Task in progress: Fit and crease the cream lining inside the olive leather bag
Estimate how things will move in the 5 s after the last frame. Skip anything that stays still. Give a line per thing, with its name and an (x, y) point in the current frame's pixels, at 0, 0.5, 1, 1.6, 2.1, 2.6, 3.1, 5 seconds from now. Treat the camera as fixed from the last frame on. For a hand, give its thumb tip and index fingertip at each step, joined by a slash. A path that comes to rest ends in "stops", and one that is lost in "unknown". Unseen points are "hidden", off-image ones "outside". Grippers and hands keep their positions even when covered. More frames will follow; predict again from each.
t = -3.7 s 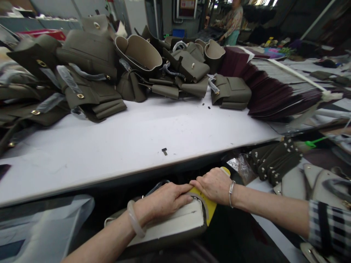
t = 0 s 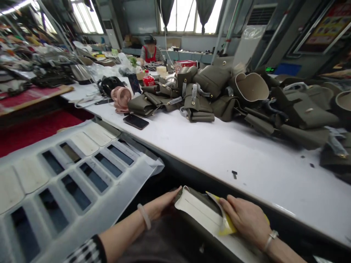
olive leather bag with cream insert: (211, 223) (206, 220) (201, 213) (197, 211) (198, 212) (198, 212) (203, 218) (219, 227)
yellow forked creasing tool: (229, 219) (200, 196) (192, 189) (191, 187) (193, 189) (195, 192) (197, 202) (172, 232)
left hand: (184, 185)/(188, 200) (192, 193)/(193, 202) unknown
right hand: (222, 200)/(230, 213) (191, 179)/(199, 187) (181, 176)/(189, 181) (176, 177)/(185, 179) (176, 180)/(185, 181) (179, 182)/(187, 184) (184, 188)/(192, 194) (168, 213)/(161, 217)

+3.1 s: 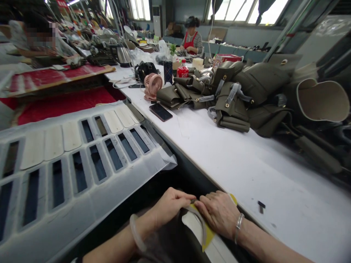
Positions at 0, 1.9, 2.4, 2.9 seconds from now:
olive leather bag with cream insert: (211, 247) outside stops
yellow forked creasing tool: (208, 225) (174, 248) (177, 240) (179, 239)
right hand: (197, 202)/(203, 211) (174, 225)/(165, 223) (182, 220)/(169, 215) (185, 220)/(169, 219)

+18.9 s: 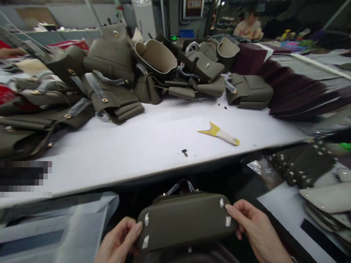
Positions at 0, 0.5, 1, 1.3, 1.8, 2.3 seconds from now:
olive leather bag with cream insert: (181, 196) (188, 247) (189, 247) (190, 248) (195, 243) (190, 240)
olive base panel with metal feet: (185, 221) (188, 222) (188, 224) (190, 225) (197, 225) (185, 232)

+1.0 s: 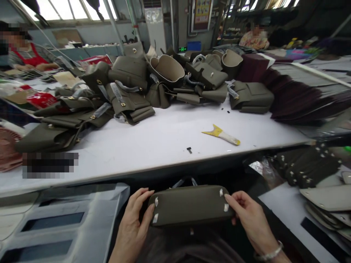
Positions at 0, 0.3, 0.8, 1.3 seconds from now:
olive base panel with metal feet: (190, 205) (193, 206) (198, 206) (188, 210)
left hand: (151, 205)/(152, 195) (152, 210)/(168, 200) (176, 212)/(177, 192) (187, 226)/(183, 196)
right hand: (226, 194)/(230, 203) (228, 194)/(232, 204) (227, 196)/(227, 183) (187, 226)/(185, 192)

